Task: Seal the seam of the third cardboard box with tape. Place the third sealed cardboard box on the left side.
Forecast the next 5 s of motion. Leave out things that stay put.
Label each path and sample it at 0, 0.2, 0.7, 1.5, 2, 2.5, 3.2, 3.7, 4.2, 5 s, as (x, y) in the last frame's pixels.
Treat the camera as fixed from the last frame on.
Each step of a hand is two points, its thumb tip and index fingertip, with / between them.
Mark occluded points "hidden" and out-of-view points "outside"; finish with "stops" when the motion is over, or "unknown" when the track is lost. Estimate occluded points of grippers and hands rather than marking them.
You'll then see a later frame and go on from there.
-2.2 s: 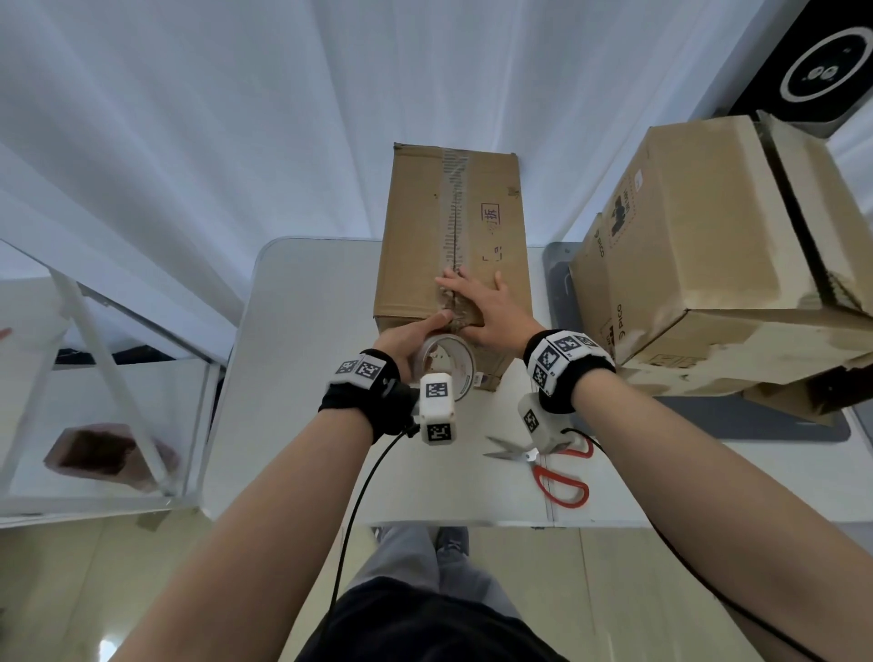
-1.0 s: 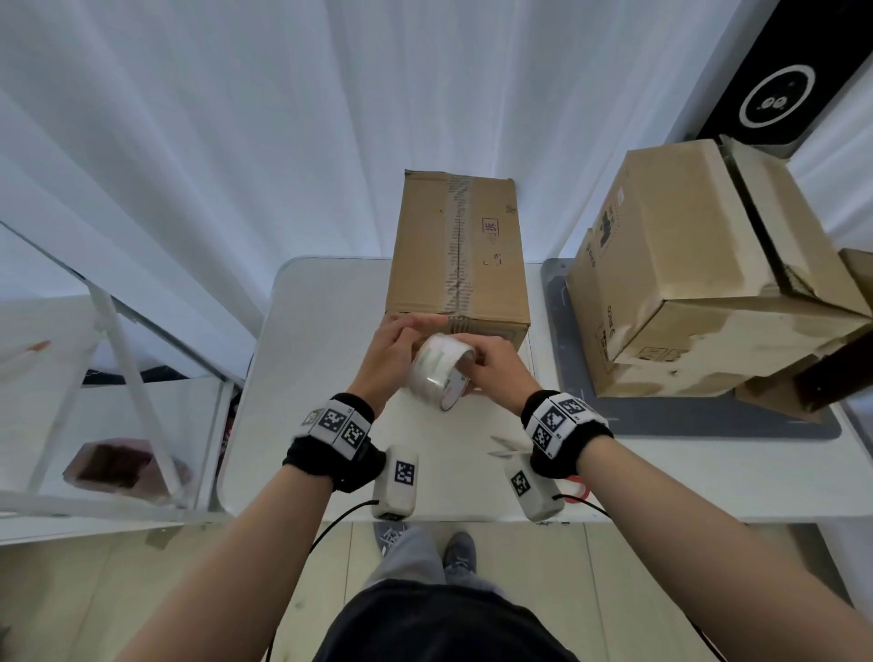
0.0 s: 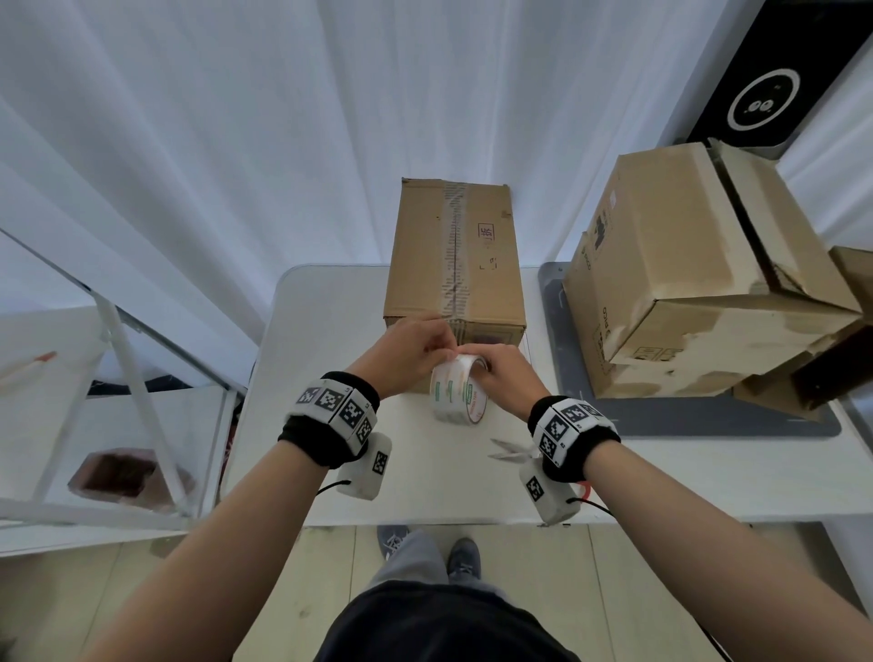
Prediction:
roll of clear tape: (458, 389) (464, 386) (464, 388) (476, 370) (472, 359) (470, 356) (498, 382) (592, 466) (627, 473) hidden
left hand: (452, 353)/(451, 357) (453, 347)/(454, 353) (453, 353)/(455, 355) (458, 328)/(461, 330) (459, 333)/(458, 334) (457, 337)/(457, 332) (442, 334)/(426, 331) (510, 377)/(499, 383) (512, 378)/(503, 384) (459, 304)/(455, 284)
right hand: (470, 366)/(446, 354) (476, 365)/(453, 355) (475, 369)/(458, 368) (491, 370)/(477, 367) (490, 341)/(471, 334) (487, 334)/(466, 322) (524, 369)/(506, 360) (619, 469)/(619, 452) (619, 488)/(626, 494) (522, 326)/(526, 348)

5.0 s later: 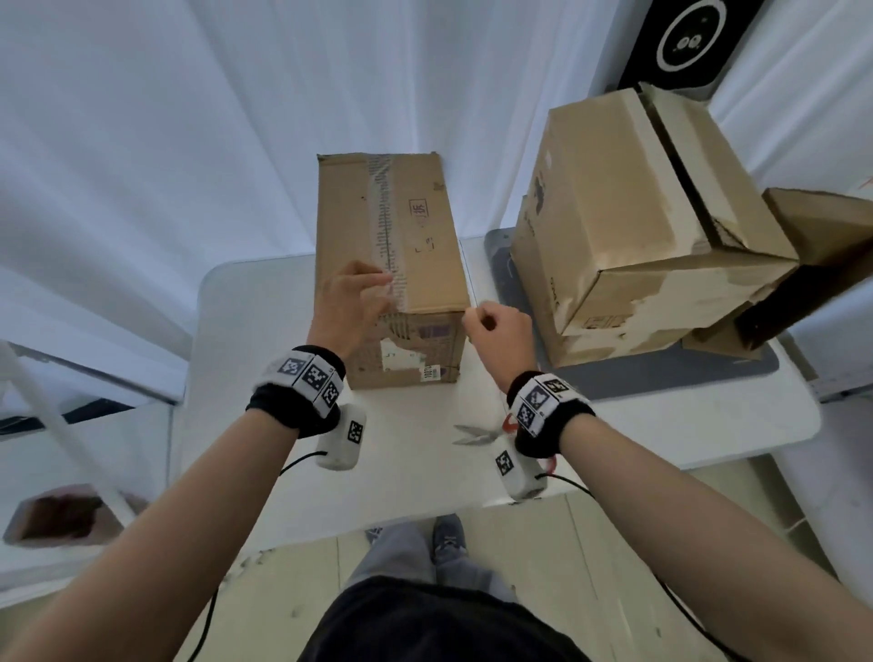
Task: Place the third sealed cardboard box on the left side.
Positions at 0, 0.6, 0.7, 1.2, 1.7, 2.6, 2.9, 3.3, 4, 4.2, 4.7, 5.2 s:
left hand: (394, 298)/(387, 276) (394, 318)/(389, 320) (393, 317)/(388, 322) (397, 317)/(383, 328) (390, 302)/(390, 272) (384, 261)/(380, 215) (388, 224)/(374, 150) (396, 242)/(385, 163) (397, 231)/(384, 192) (393, 214)/(381, 199) (390, 196)/(389, 189) (391, 203)/(390, 201)
right hand: (466, 313)/(472, 336) (396, 321)/(407, 325) (395, 322)/(407, 328) (395, 311)/(405, 316) (401, 285)/(394, 264) (388, 287)/(398, 229) (389, 287)/(398, 231) (386, 288)/(385, 192) (388, 247)/(391, 181) (385, 230)/(395, 201) (396, 194)/(397, 191) (390, 204)/(395, 202)

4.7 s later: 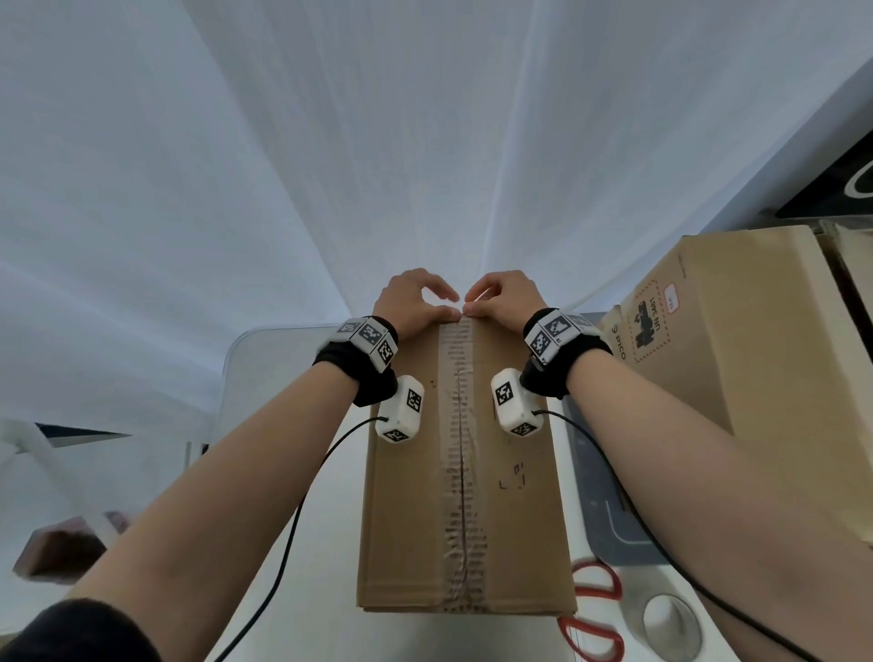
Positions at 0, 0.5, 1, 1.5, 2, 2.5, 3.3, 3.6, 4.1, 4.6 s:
cardboard box with purple print: (464, 461) (464, 461) (464, 461) (464, 461) (464, 461) (385, 509) (373, 439) (374, 435) (337, 444) (313, 416)
left hand: (459, 312)/(457, 303) (459, 323)/(456, 314) (467, 400)/(455, 308) (473, 565)/(459, 434) (478, 630)/(475, 521) (386, 528)/(311, 436) (292, 436)/(278, 427) (296, 408)/(290, 424) (299, 445)/(228, 389) (295, 441)/(227, 374)
right hand: (466, 309)/(466, 302) (457, 323)/(464, 321) (456, 385)/(496, 306) (463, 442)/(519, 356) (465, 445)/(535, 372) (487, 415)/(516, 405) (422, 419)/(458, 406) (353, 427)/(370, 406) (392, 382)/(408, 308) (321, 449)/(343, 379)

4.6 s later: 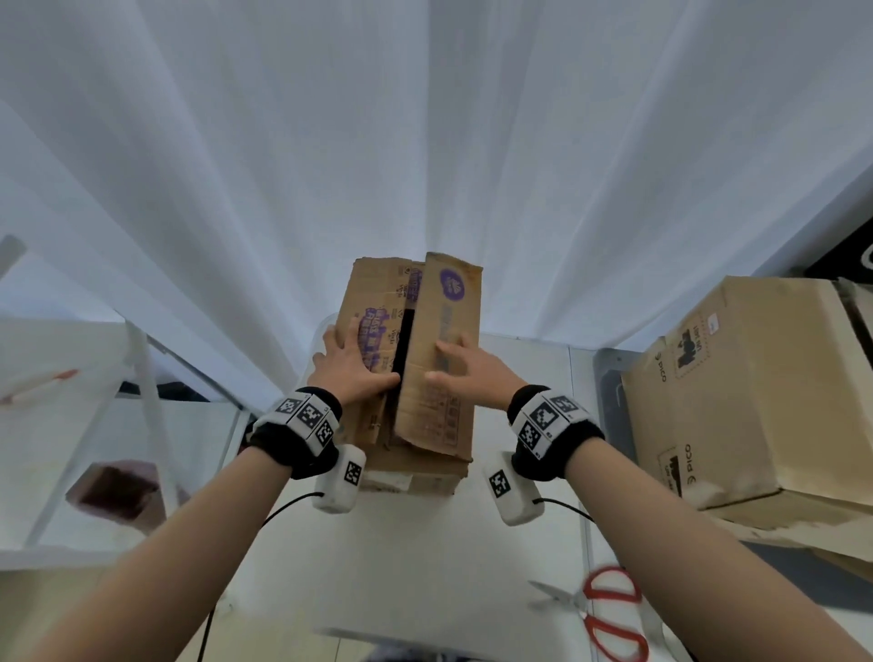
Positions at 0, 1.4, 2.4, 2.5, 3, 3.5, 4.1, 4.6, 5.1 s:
cardboard box with purple print: (406, 369) (350, 338) stops
plain cardboard box with torn tape marks: (777, 403) (777, 403) (793, 401) (788, 397) (590, 349) (512, 386) (481, 379) (476, 374) (471, 373)
left hand: (399, 376)/(355, 318) (517, 323)/(479, 258) outside/(762, 408) (868, 421)/(750, 404) (610, 332)/(539, 351) (526, 384)/(448, 375) (475, 412)/(476, 371) (489, 442)/(493, 385) (640, 421)/(602, 374)
right hand: (425, 380)/(442, 338) (610, 329)/(617, 316) outside outside (697, 337)/(736, 337) (574, 409)/(588, 401) (523, 427)/(560, 388) (533, 436)/(549, 386) (713, 390)/(704, 380)

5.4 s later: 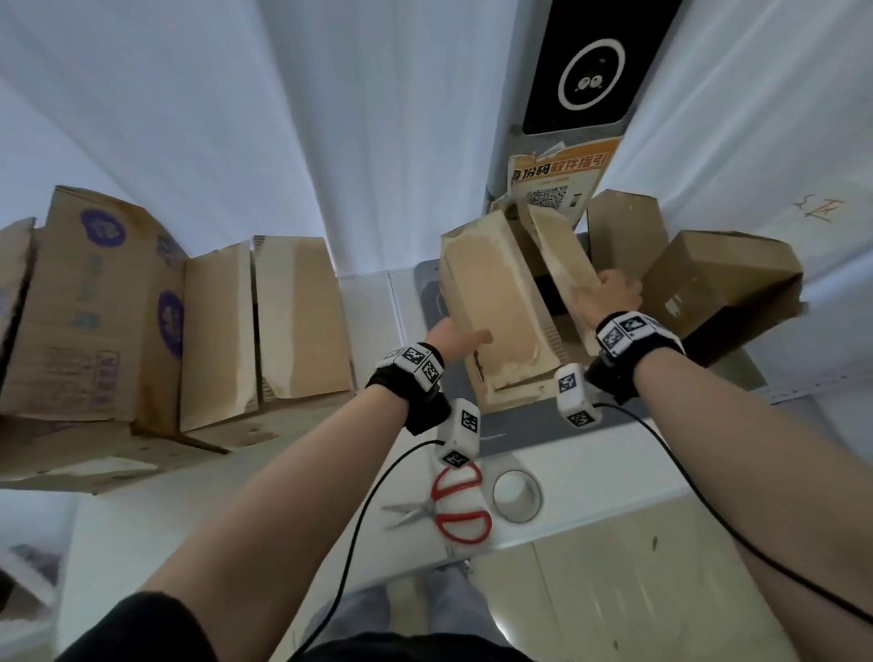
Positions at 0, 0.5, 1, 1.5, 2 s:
plain cardboard box with torn tape marks: (525, 303) (519, 309) (415, 303) (407, 310) (394, 309)
left hand: (487, 334)/(463, 330) (507, 348)/(467, 343) (414, 354)/(360, 332) (338, 388)/(287, 342) (312, 342)/(277, 342)
right hand: (583, 294)/(602, 282) (560, 309)/(585, 325) (440, 323)/(479, 295) (418, 348)/(447, 303) (394, 288)/(390, 263)

